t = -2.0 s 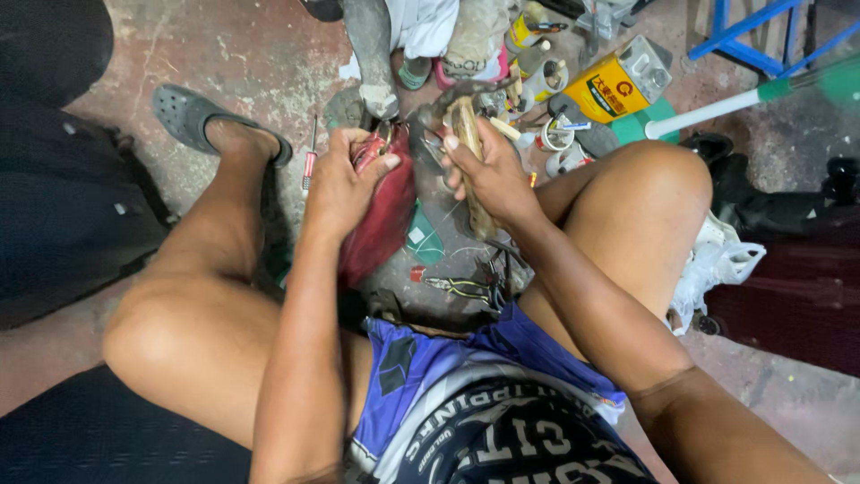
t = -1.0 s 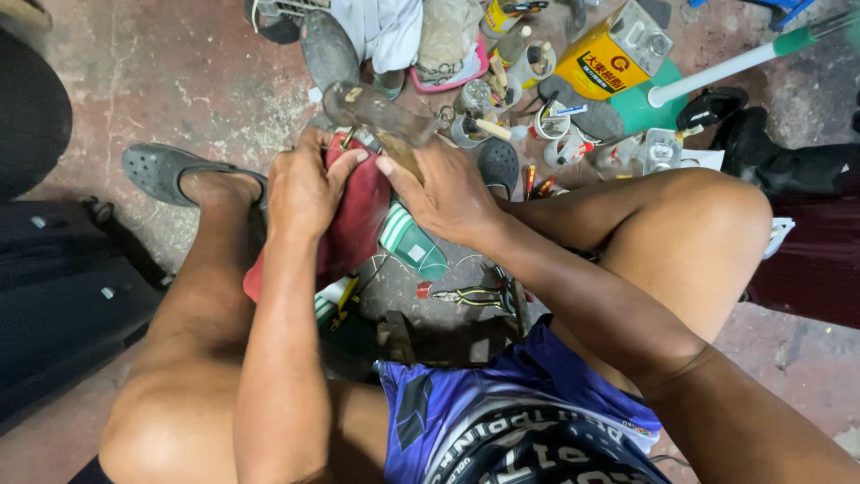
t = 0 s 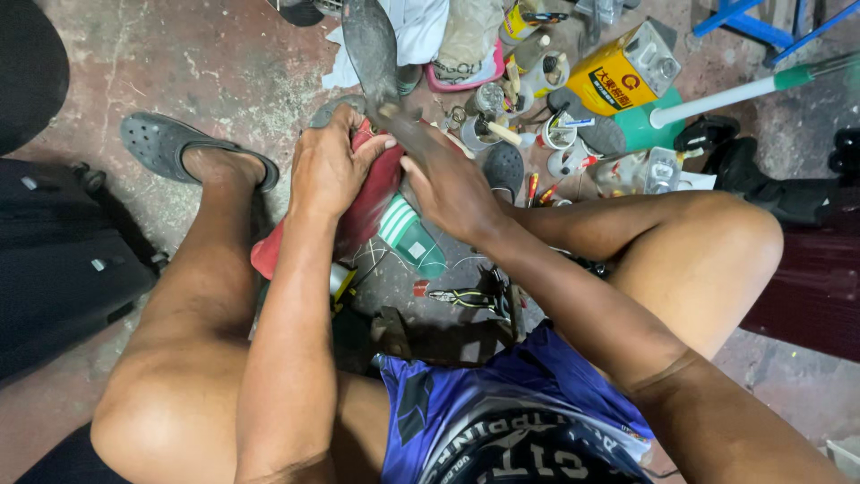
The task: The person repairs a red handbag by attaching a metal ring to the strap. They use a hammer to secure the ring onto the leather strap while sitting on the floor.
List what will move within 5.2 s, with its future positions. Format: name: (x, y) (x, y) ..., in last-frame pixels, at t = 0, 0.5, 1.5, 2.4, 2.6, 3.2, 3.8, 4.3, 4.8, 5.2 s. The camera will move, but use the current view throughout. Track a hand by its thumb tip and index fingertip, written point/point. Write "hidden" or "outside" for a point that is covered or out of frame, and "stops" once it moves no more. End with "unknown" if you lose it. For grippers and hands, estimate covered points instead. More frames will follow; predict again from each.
red leather handbag: (363, 204) (364, 200) (363, 205) (472, 371) (487, 384) (393, 318) (364, 223) (366, 221) (359, 215) (353, 203)
wooden-handled hammer: (410, 134) (418, 121) (418, 114) (564, 255) (534, 254) (509, 205) (469, 165) (414, 153) (385, 114) (378, 90)
left hand: (389, 139)/(356, 124) (389, 141)/(358, 125) (386, 142)/(358, 128) (452, 313)/(449, 311) (474, 321)/(476, 294) (415, 240)/(395, 224) (380, 161)/(350, 147) (380, 157)/(352, 144) (377, 157)/(355, 124) (358, 141)/(336, 110)
right hand: (409, 161)/(405, 134) (420, 166)/(431, 145) (417, 153)/(421, 142) (533, 314)/(534, 247) (510, 315)/(512, 256) (492, 235)/(496, 190) (455, 201)/(459, 158) (410, 184)/(424, 141) (385, 146)/(393, 103) (370, 121)/(382, 78)

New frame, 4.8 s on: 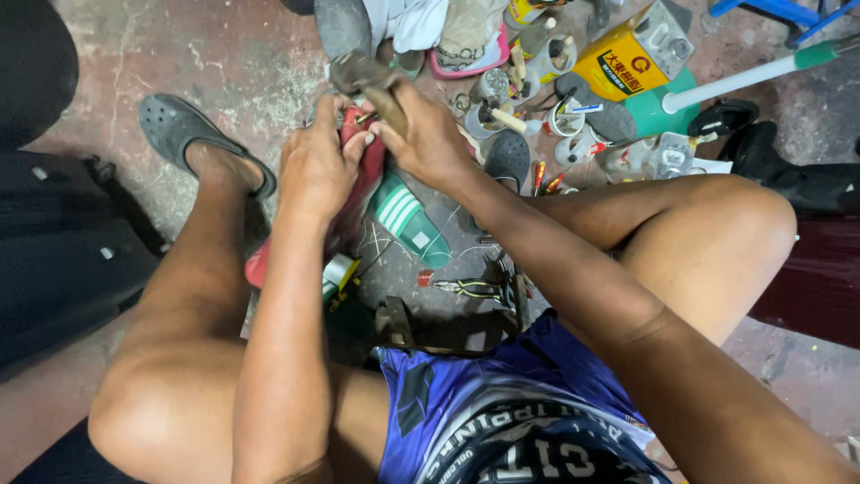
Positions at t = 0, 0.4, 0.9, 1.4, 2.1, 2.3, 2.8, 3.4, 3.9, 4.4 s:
red leather handbag: (352, 195) (345, 183) (282, 252) (378, 166) (377, 185) (379, 174) (373, 249) (521, 415) (563, 444) (538, 426)
wooden-handled hammer: (376, 91) (367, 67) (403, 128) (414, 131) (436, 127) (408, 123) (557, 152) (580, 258) (629, 290) (567, 250)
left hand: (368, 136)/(345, 102) (349, 119)/(326, 89) (367, 122)/(342, 114) (369, 132)/(347, 123) (365, 133)/(343, 124) (364, 128)/(341, 112) (358, 202)/(349, 200) (490, 344)/(490, 316) (554, 382)/(552, 335) (554, 363)/(511, 312)
right hand: (377, 125)/(384, 81) (361, 99)/(371, 54) (391, 150)/(410, 118) (405, 158)/(416, 137) (411, 155)/(424, 128) (402, 150)/(414, 135) (509, 195)/(524, 148) (555, 330)/(546, 272) (603, 345)/(597, 309) (547, 311)/(531, 276)

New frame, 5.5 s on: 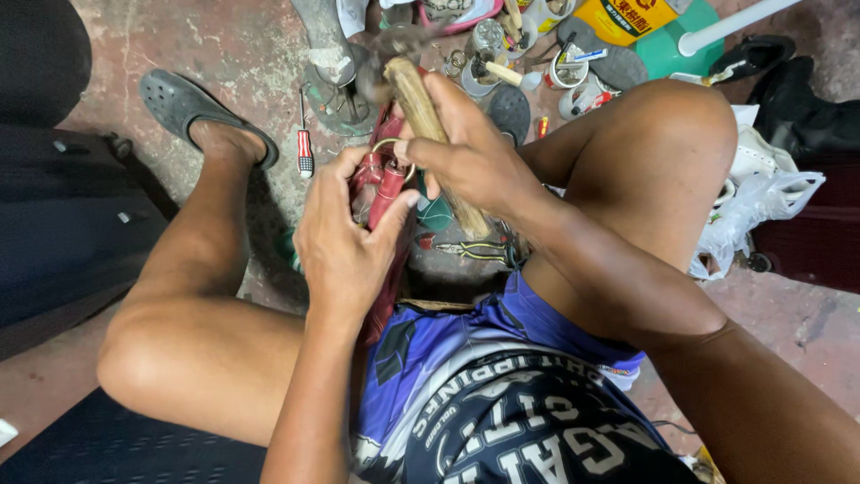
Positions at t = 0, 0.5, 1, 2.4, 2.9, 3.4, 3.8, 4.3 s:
red leather handbag: (384, 222) (346, 192) (316, 128) (315, 114) (322, 121) (318, 116) (317, 123) (312, 119)
wooden-handled hammer: (417, 110) (386, 60) (350, 52) (356, 14) (365, 43) (339, 30) (342, 42) (347, 27)
left hand: (412, 200)/(366, 155) (326, 131)/(316, 133) (295, 53)/(281, 45) (307, 46)/(284, 25) (311, 49)/(283, 28) (310, 43)/(285, 25) (304, 46)/(280, 27) (300, 48)/(279, 28)
right hand: (404, 150)/(396, 99) (370, 91)/(378, 65) (345, 80)/(353, 44) (349, 56)/(362, 38) (345, 77)/(349, 70) (329, 58)/(327, 23) (333, 71)/(339, 43) (324, 58)/(329, 37)

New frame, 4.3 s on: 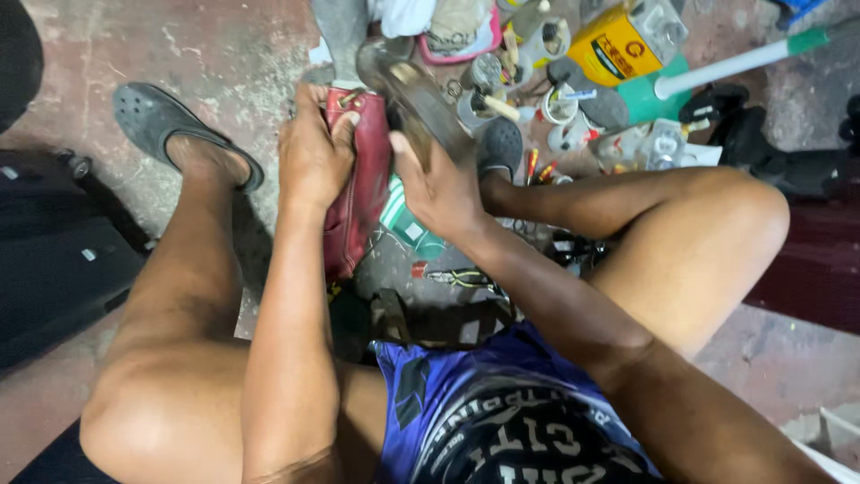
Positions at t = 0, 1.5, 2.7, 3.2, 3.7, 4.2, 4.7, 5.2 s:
red leather handbag: (357, 186) outside outside outside outside outside outside outside
wooden-handled hammer: (414, 108) outside outside (758, 436) (735, 414) (683, 401) (650, 390) (655, 418)
left hand: (351, 116)/(331, 95) outside outside outside outside outside/(552, 463) outside/(541, 449) outside/(526, 456)
right hand: (390, 138)/(391, 114) outside outside outside/(712, 447) outside/(681, 426) outside/(639, 394) outside/(610, 376) outside/(621, 410)

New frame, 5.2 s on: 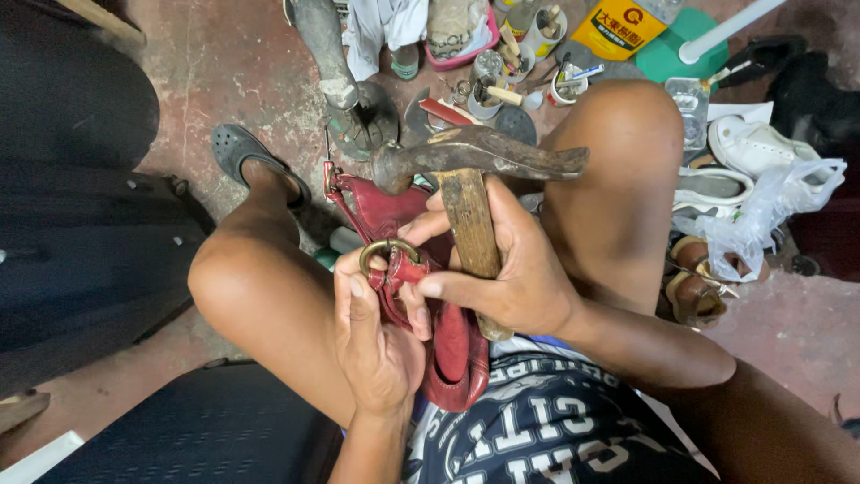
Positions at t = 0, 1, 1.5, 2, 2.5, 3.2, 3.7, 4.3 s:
red leather handbag: (433, 296) (420, 268) (381, 239) (384, 269) (382, 223) (369, 160) (314, 99) (255, 99)
wooden-handled hammer: (468, 204) (449, 161) (425, 131) (419, 121) (448, 110) (384, 67) (360, 35) (341, 43)
left hand: (349, 279)/(384, 261) (359, 255)/(386, 229) (346, 263)/(339, 171) (333, 203)/(365, 189) (398, 191)/(380, 162) (328, 117)/(331, 107) (309, 77)/(298, 68) (321, 67)/(304, 55)
right hand: (429, 286)/(439, 201) (415, 227)/(421, 160) (391, 191)/(397, 134) (387, 161)/(397, 118) (417, 151)/(428, 113) (365, 103)/(371, 68) (344, 56)/(353, 33) (338, 73)/(345, 50)

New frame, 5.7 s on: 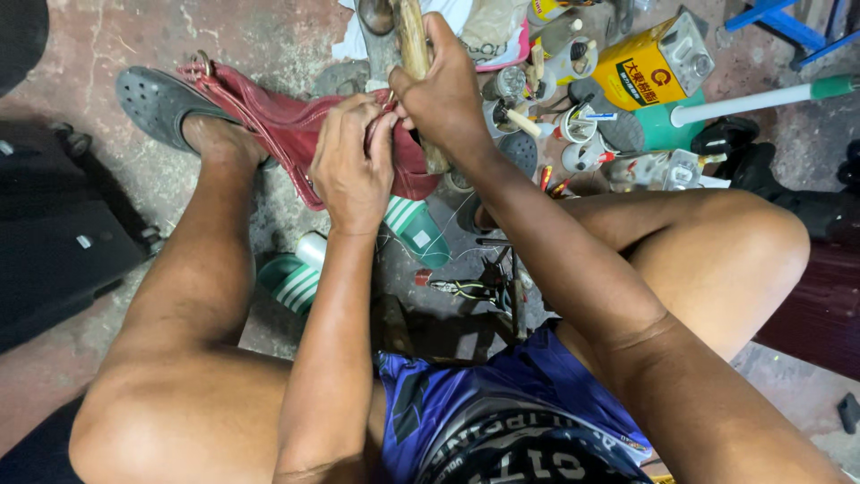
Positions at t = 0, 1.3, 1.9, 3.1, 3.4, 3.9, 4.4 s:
red leather handbag: (302, 134) (305, 148) (297, 140) (294, 158) stops
wooden-handled hammer: (411, 47) (432, 115) (391, 81) (447, 99) (428, 101) (467, 96) (441, 101)
left hand: (392, 116)/(377, 104) (387, 124)/(372, 115) (385, 129)/(362, 114) (384, 126)/(374, 108) stops
right hand: (393, 71)/(407, 38) (424, 144)/(438, 108) (385, 110)/(390, 69) (429, 144)/(440, 126) (428, 148)/(444, 127) (440, 145)/(442, 124) (425, 142)/(428, 119)

